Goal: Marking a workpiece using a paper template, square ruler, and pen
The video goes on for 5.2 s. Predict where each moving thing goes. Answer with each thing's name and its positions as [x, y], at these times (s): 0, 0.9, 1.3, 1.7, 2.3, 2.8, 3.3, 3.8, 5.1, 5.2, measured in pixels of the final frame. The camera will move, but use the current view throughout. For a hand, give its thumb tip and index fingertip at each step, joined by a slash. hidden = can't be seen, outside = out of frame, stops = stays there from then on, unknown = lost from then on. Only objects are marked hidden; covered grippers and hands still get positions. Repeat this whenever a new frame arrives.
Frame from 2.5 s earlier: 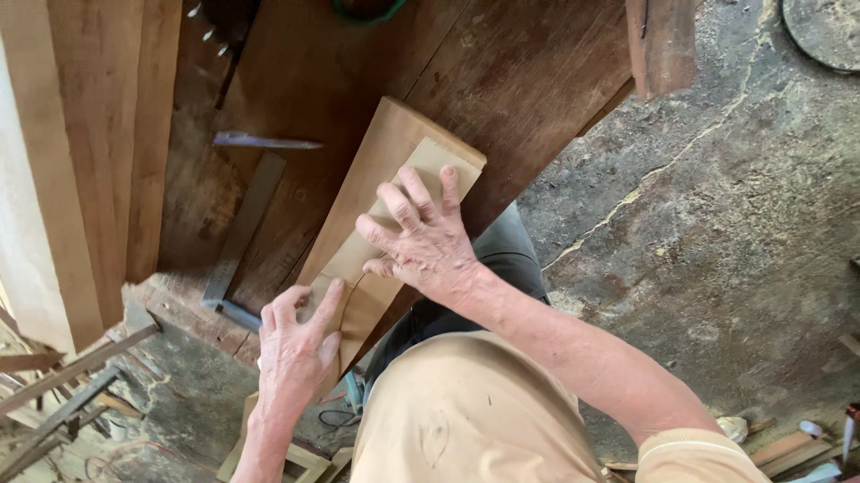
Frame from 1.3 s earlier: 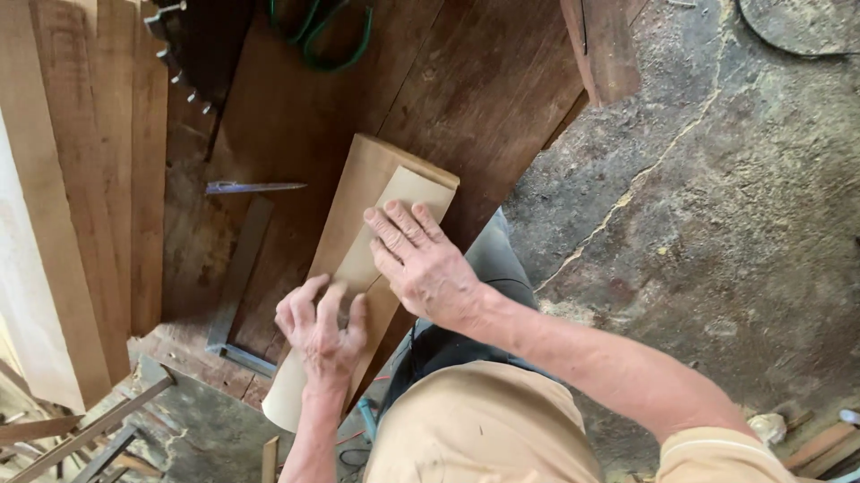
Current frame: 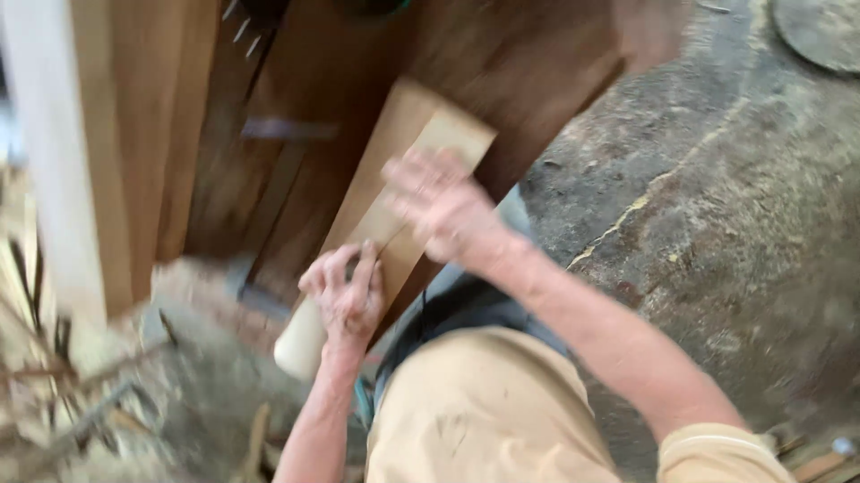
beige paper template: [376, 225] [349, 263] [351, 269] [348, 277] [350, 262] [356, 254] [363, 238] [362, 224] [355, 242] [354, 243]
blue ballpoint pen: [288, 130] [288, 130] [288, 130] [288, 130] [288, 130] [288, 130] [288, 130] [288, 130] [499, 100] [509, 100]
left hand: [379, 260]/[372, 244] [354, 378]/[325, 358] [346, 372]/[324, 370] [339, 386]/[324, 374] [348, 367]/[328, 361] [364, 308]/[362, 292] [366, 286]/[361, 254] [413, 215]/[373, 234] [412, 208]/[376, 240] [414, 208]/[375, 243]
right hand: [416, 213]/[382, 191] [381, 245]/[400, 197] [389, 228]/[391, 192] [392, 229]/[385, 210] [372, 253]/[378, 207] [363, 268]/[370, 211] [390, 233]/[379, 206] [437, 194]/[417, 202] [479, 127]/[463, 131] [483, 132]/[472, 131]

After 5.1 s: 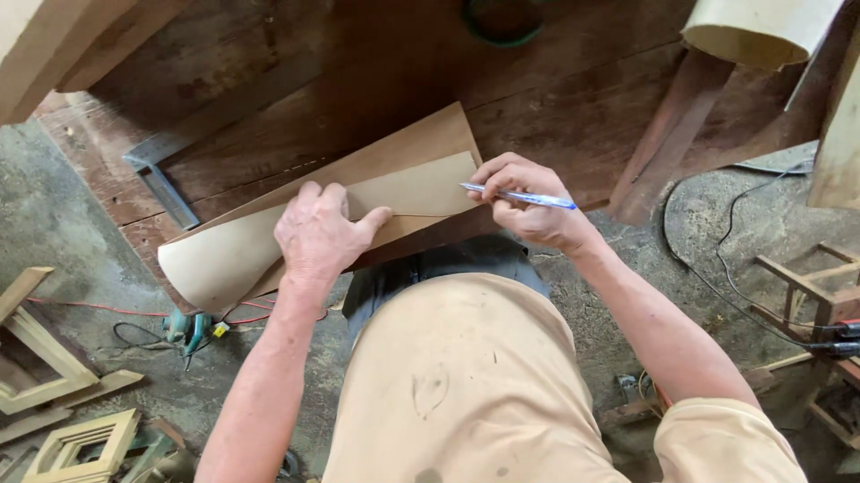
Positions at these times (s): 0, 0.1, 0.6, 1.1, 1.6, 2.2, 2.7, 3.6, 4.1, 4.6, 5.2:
blue ballpoint pen: [520, 196] [527, 200] [523, 215] [501, 241] [496, 222] [494, 217] [544, 228] [528, 230] [529, 229] [533, 227] [428, 212]
left hand: [391, 214]/[342, 220] [394, 216]/[340, 223] [390, 216]/[343, 211] [397, 213]/[343, 211] [397, 213]/[345, 213] [402, 217]/[441, 190] [453, 209]/[443, 185] [452, 209]/[459, 180] [452, 209]/[459, 179] [451, 209]/[460, 179] [378, 211]/[389, 191]
right hand: [491, 200]/[481, 198] [491, 204]/[486, 202] [488, 208]/[480, 211] [474, 225]/[460, 221] [468, 205]/[463, 207] [467, 197]/[462, 199] [496, 199]/[485, 177] [494, 212]/[493, 221] [492, 211]/[492, 220] [491, 211]/[490, 217] [412, 196]/[435, 214]

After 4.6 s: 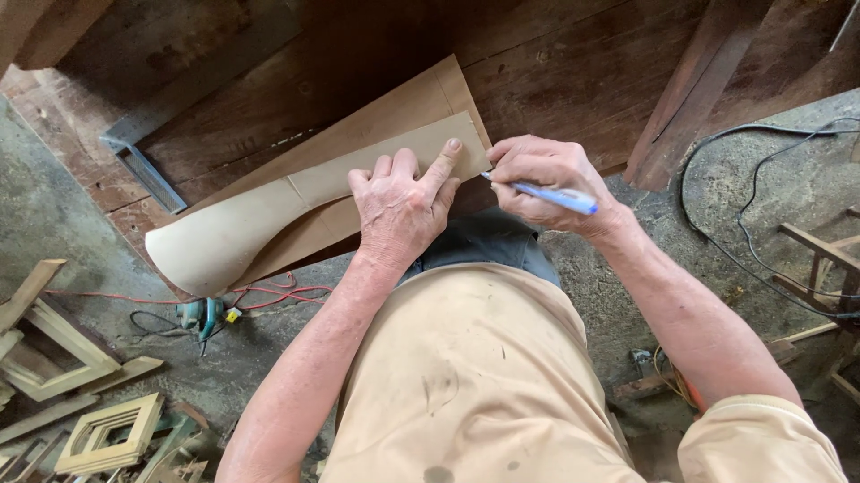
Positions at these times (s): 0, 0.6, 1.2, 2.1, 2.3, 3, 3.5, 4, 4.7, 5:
blue ballpoint pen: [540, 193] [429, 178] [412, 185] [460, 199] [469, 199] [525, 157] [532, 150] [528, 153] [529, 152] [532, 160]
metal try square: [188, 86] [188, 86] [207, 88] [384, 125] [389, 98] [424, 79] stops
left hand: [451, 179]/[458, 146] [371, 184]/[381, 161] [170, 169]/[105, 157] [413, 248]/[423, 238] [432, 222]/[438, 217] [454, 204]/[459, 185] stops
right hand: [494, 178]/[493, 185] [406, 166]/[431, 184] [376, 179]/[411, 178] [453, 178]/[448, 188] [460, 181]/[453, 193] [499, 148]/[489, 154] [501, 143]/[495, 142] [502, 144]/[496, 143] [498, 145]/[493, 145] [502, 134]/[483, 120]

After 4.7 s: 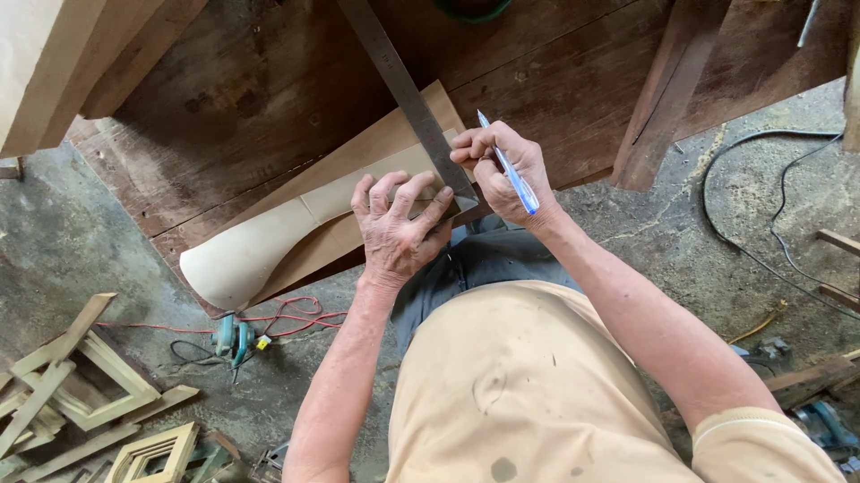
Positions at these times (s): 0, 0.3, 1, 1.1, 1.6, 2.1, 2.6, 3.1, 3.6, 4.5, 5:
beige paper template: [313, 207] [313, 207] [313, 207] [313, 207] [313, 207] [313, 207] [313, 207] [313, 207] [325, 204] [265, 243] [240, 251]
blue ballpoint pen: [508, 161] [507, 166] [490, 173] [485, 171] [486, 189] [492, 196] [490, 200] [483, 185] [467, 177] [263, 248] [249, 262]
metal try square: [410, 102] [411, 100] [410, 93] [409, 92] [416, 98] [417, 99] [420, 99] [418, 91] [334, 178] [291, 192] [244, 202]
left hand: [453, 216]/[449, 194] [447, 213]/[448, 196] [444, 223]/[446, 194] [444, 224]/[446, 194] [443, 222]/[445, 197] [440, 214]/[442, 197] [440, 214]/[443, 198] [419, 225]/[425, 223] [266, 316]/[246, 275] [255, 294]/[250, 285] [224, 300]/[211, 302]
right hand: [480, 157]/[474, 156] [476, 144]/[460, 134] [452, 149]/[450, 142] [449, 149]/[445, 140] [457, 173]/[445, 165] [460, 182]/[450, 179] [462, 182]/[448, 178] [454, 174]/[451, 157] [441, 175]/[445, 166] [253, 251]/[247, 248] [239, 271]/[241, 258]

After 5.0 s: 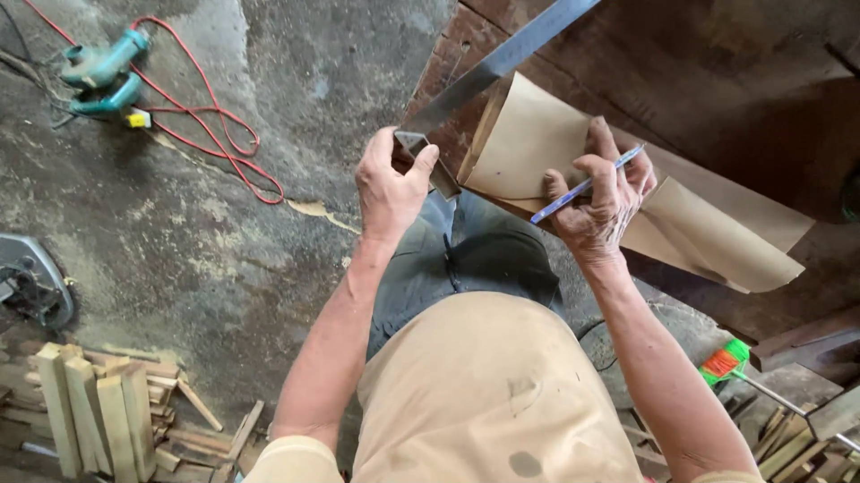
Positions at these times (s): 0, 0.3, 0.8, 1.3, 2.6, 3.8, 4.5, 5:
blue ballpoint pen: [587, 184] [585, 182] [582, 182] [583, 183] [583, 185] [562, 183] [671, 213] [684, 208]
metal try square: [494, 64] [473, 76] [483, 54] stops
left hand: [433, 150]/[406, 132] [428, 150]/[399, 126] [470, 170]/[466, 165] [471, 173]/[465, 175] [468, 172]/[463, 177] [504, 158]/[512, 155] [500, 174]/[515, 158] [492, 183]/[515, 160]
right hand: [546, 170]/[575, 168] [540, 175]/[573, 175] [528, 178]/[572, 178] [528, 180]/[572, 175] [528, 180]/[570, 178] [526, 182]/[562, 168] [645, 202]/[681, 208] [674, 192]/[698, 204]

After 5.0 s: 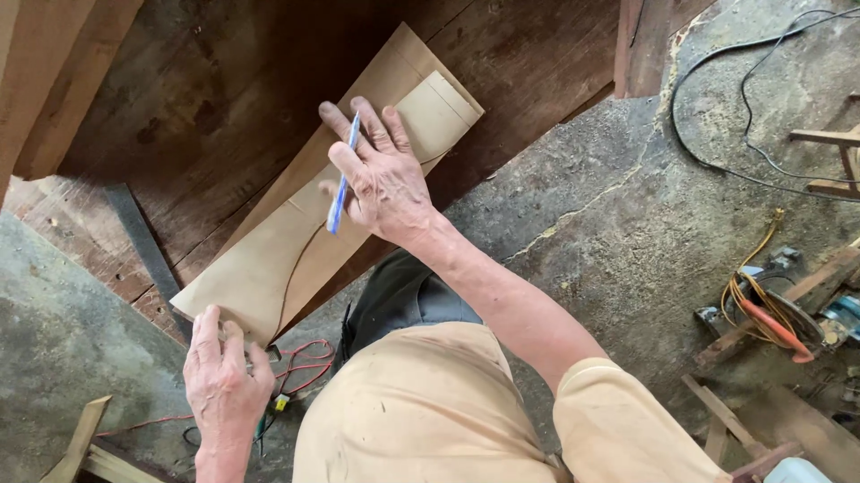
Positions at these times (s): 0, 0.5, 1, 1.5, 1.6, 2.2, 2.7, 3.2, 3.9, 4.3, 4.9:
beige paper template: [304, 211] [308, 209] [318, 195] [326, 195] [324, 197] [310, 205] [281, 232] [289, 233] stops
blue ballpoint pen: [344, 172] [337, 153] [339, 158] [382, 114] [385, 111] [317, 281] [257, 317] [261, 315] [263, 318] [270, 337] [325, 401]
metal try square: [152, 260] [152, 260] [152, 260] [152, 260] [152, 260] [152, 260] [152, 260] [210, 296] [237, 267] [209, 270] [211, 261]
left hand: [244, 346]/[231, 322] [249, 344]/[236, 324] [252, 338]/[239, 323] [259, 333]/[240, 321] [265, 332]/[245, 322] [254, 349]/[244, 323] [226, 349]/[226, 327] [238, 376]/[224, 377] [280, 332]/[283, 337] [263, 343]/[263, 358] [321, 394]/[322, 390]
right hand: [320, 182]/[342, 160] [321, 197]/[327, 136] [337, 195]/[327, 148] [357, 124]/[375, 121] [360, 128]/[363, 115] [294, 288]/[307, 281] [244, 336]/[255, 319] [250, 337]/[261, 313] [265, 339]/[257, 319] [287, 346]/[225, 348] [301, 335]/[229, 349]

